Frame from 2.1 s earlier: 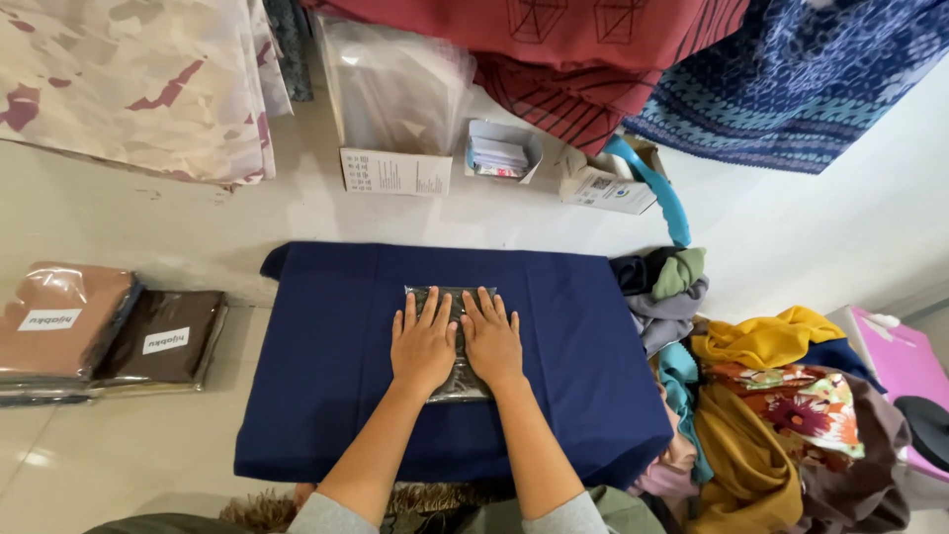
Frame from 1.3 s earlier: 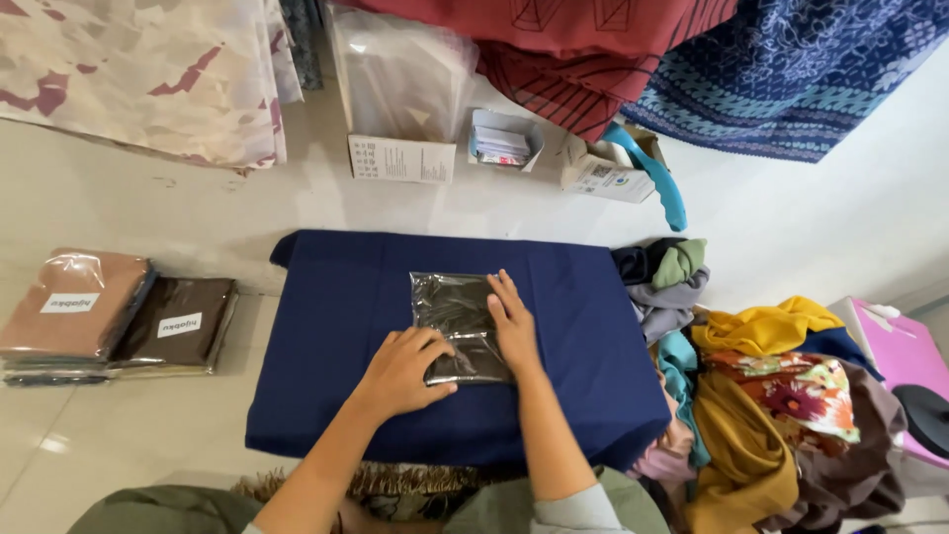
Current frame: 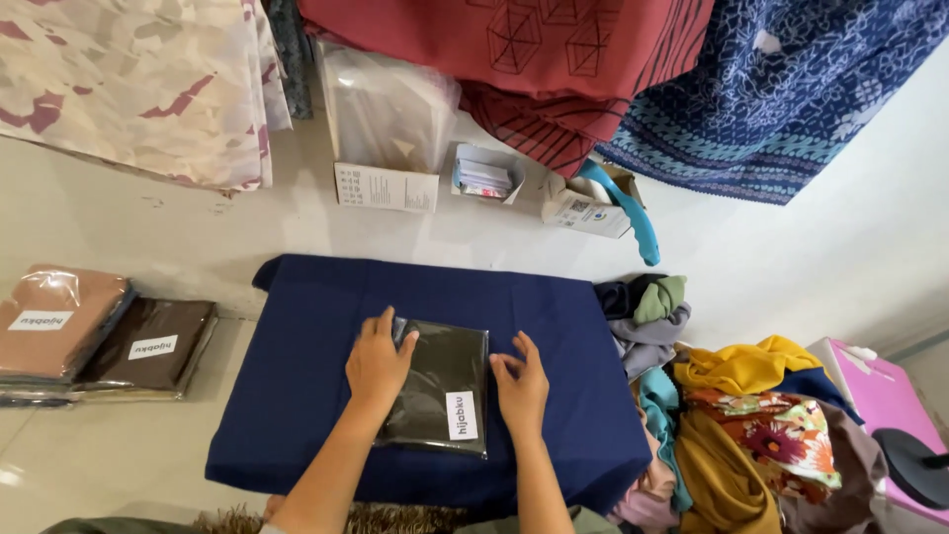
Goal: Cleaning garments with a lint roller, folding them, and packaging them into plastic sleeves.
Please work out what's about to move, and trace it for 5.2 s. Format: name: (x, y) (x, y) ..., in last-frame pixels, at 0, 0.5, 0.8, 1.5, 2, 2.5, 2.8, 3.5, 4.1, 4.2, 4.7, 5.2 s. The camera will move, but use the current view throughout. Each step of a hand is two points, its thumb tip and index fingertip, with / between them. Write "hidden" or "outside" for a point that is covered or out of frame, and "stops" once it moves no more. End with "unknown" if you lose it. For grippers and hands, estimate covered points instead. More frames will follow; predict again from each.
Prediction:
dark olive hijab in clear plastic sleeve: (437, 386) (441, 385) (441, 385) (424, 387) (380, 382) (151, 304) (160, 335) (156, 335) (162, 342) (168, 332) stops
left hand: (413, 337)/(395, 316) (451, 366)/(444, 333) (452, 364)/(444, 333) (442, 343)/(441, 320) (360, 332)/(360, 327) (116, 331)/(116, 322) (146, 363)/(147, 370) (135, 372)/(124, 380) (139, 376)/(111, 395) (136, 372)/(89, 405) (289, 328)/(278, 314) (447, 382)/(442, 356)
right hand: (493, 361)/(519, 335) (447, 366)/(461, 339) (446, 364)/(461, 340) (500, 352)/(488, 335) (504, 357)/(488, 346) (498, 346)/(483, 341) (511, 354)/(498, 354) (493, 357)/(483, 356) (491, 366)/(483, 361) (488, 365)/(479, 360) (533, 363)/(531, 351) (639, 412)/(656, 401)

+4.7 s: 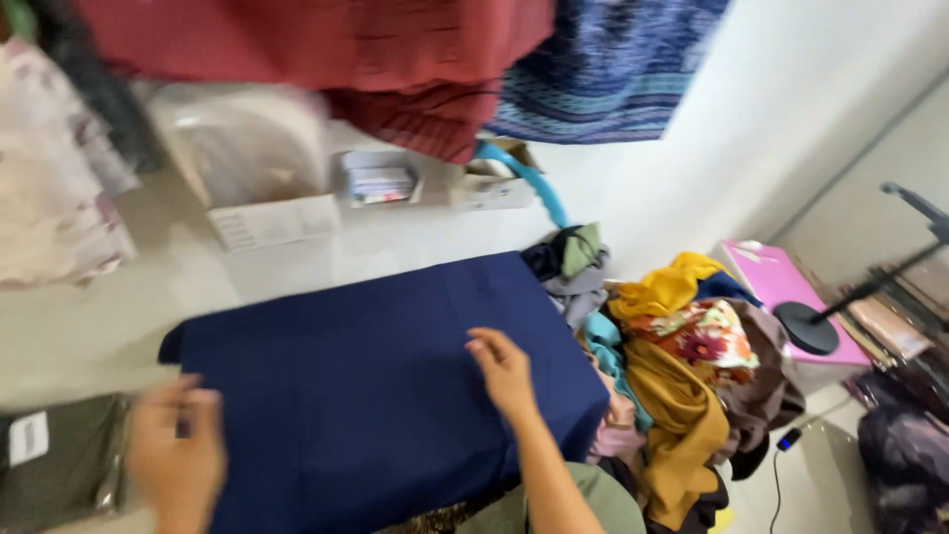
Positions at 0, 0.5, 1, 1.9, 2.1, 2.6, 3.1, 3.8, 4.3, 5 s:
black scarf: (550, 255) (550, 255) (550, 255) (568, 277) (576, 282) (446, 318) (356, 411) outside outside (284, 520)
lavender-grey scarf: (578, 292) (578, 292) (594, 294) (650, 341) (663, 339) (604, 326) (603, 340) (588, 372) stops
left hand: (202, 397)/(184, 386) (400, 391)/(387, 366) (388, 395)/(377, 372) (573, 286)/(547, 278) (552, 242)/(546, 242) (362, 293)/(385, 279) (158, 427)/(161, 407) (130, 504)/(151, 474) (99, 510)/(145, 476) (67, 445)/(77, 390)
right hand: (478, 345)/(474, 334) (588, 356)/(601, 341) (604, 319)/(611, 299) (661, 361)/(666, 333) (667, 366)/(685, 329) (568, 340)/(577, 329) (516, 382)/(516, 335) outside/(377, 515) outside (417, 355)/(415, 350)

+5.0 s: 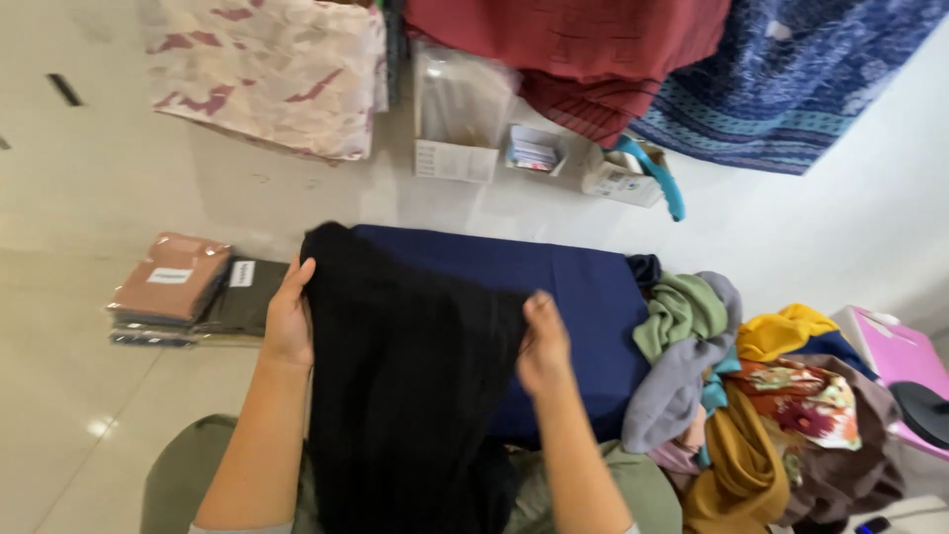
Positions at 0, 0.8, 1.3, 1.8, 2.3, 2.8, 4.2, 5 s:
black scarf: (408, 378) (456, 361) (447, 377) (456, 367) (463, 348) (462, 409) (479, 334) (471, 340)
left hand: (309, 267)/(320, 237) (420, 335)/(408, 326) (454, 303)/(447, 295) (420, 276)/(410, 280) (260, 261)/(250, 229) (148, 262)/(165, 230) (356, 225)/(337, 212) (351, 391)/(334, 396)
right hand: (532, 305)/(531, 301) (534, 378)/(544, 372) (516, 330)/(531, 326) (546, 328)/(550, 326) (697, 326)/(707, 318) (873, 320)/(874, 314) (610, 270)/(619, 271) (568, 397)/(575, 416)

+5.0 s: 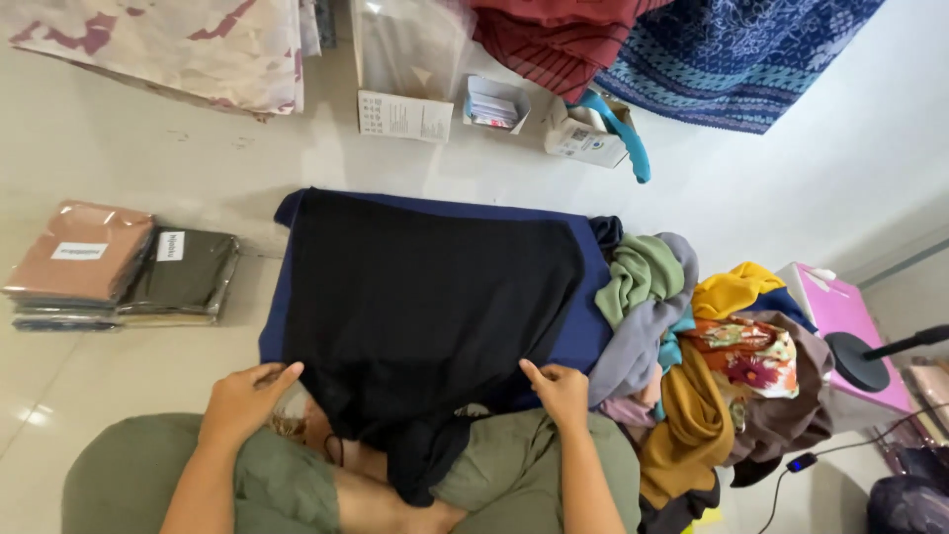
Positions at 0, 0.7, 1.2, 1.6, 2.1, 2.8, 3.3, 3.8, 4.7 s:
left hand: (298, 371)/(280, 375) (269, 359)/(270, 365) (272, 349)/(285, 350) (279, 361)/(271, 369) (264, 366)/(253, 370) (336, 290)/(309, 259) (340, 247)/(322, 235) (319, 211)/(306, 208) (310, 192)/(307, 193)
right hand: (530, 364)/(538, 382) (611, 372)/(608, 369) (605, 361)/(596, 354) (609, 370)/(611, 369) (608, 375)/(617, 370) (533, 300)/(544, 269) (571, 247)/(584, 239) (576, 242)/(581, 243) (582, 240)/(599, 232)

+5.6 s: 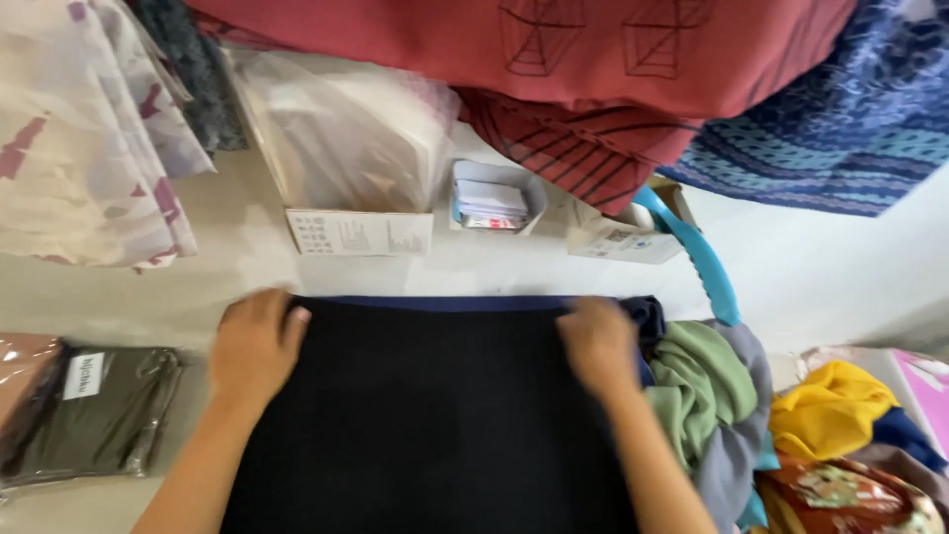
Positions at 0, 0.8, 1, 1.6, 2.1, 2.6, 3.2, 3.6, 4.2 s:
black scarf: (430, 418) (437, 447) (437, 447) (437, 449) (433, 446) (432, 465) (425, 479) stops
blue-handled lint roller: (682, 239) (682, 239) (682, 239) (682, 239) (682, 239) (682, 239) (682, 239) (661, 212) outside
left hand: (302, 314)/(284, 289) (313, 448)/(296, 396) (303, 458)/(275, 406) outside outside outside outside (120, 528)/(117, 513) outside/(116, 523)
right hand: (568, 317)/(570, 307) (582, 456)/(594, 410) (631, 461)/(657, 427) outside/(672, 530) outside/(683, 532) outside/(672, 531) (698, 526)/(720, 517) (680, 250)/(711, 222) outside

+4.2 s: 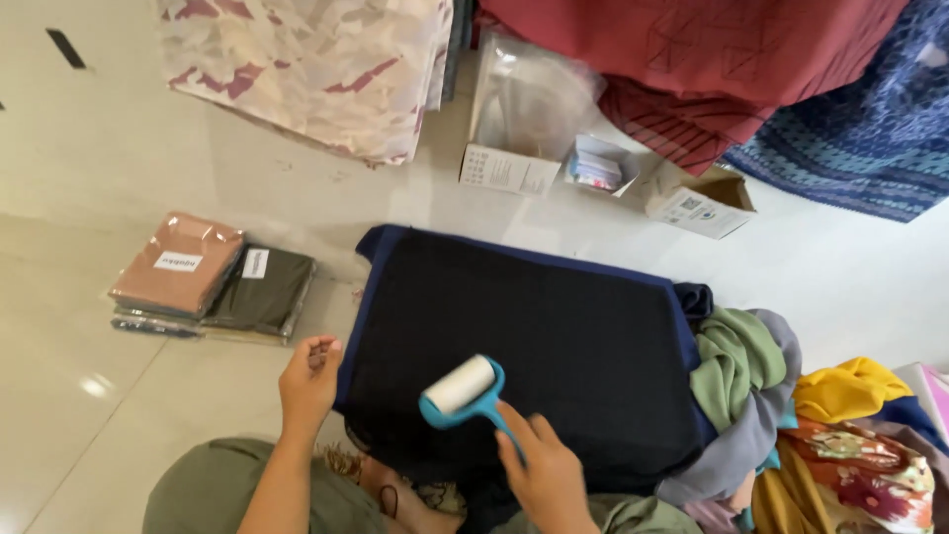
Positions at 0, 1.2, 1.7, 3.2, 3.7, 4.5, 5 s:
blue-handled lint roller: (473, 400) (458, 267) (520, 401) (571, 277) (629, 446) (653, 353) (687, 343)
left hand: (336, 348)/(333, 344) (407, 353)/(395, 323) (407, 357)/(393, 326) (412, 367)/(399, 337) stops
right hand: (503, 436)/(503, 402) (462, 297)/(469, 276) (533, 450)/(538, 414) (572, 306)/(583, 287) (644, 505)/(653, 465) (658, 395)/(669, 368) (691, 380)/(703, 361)

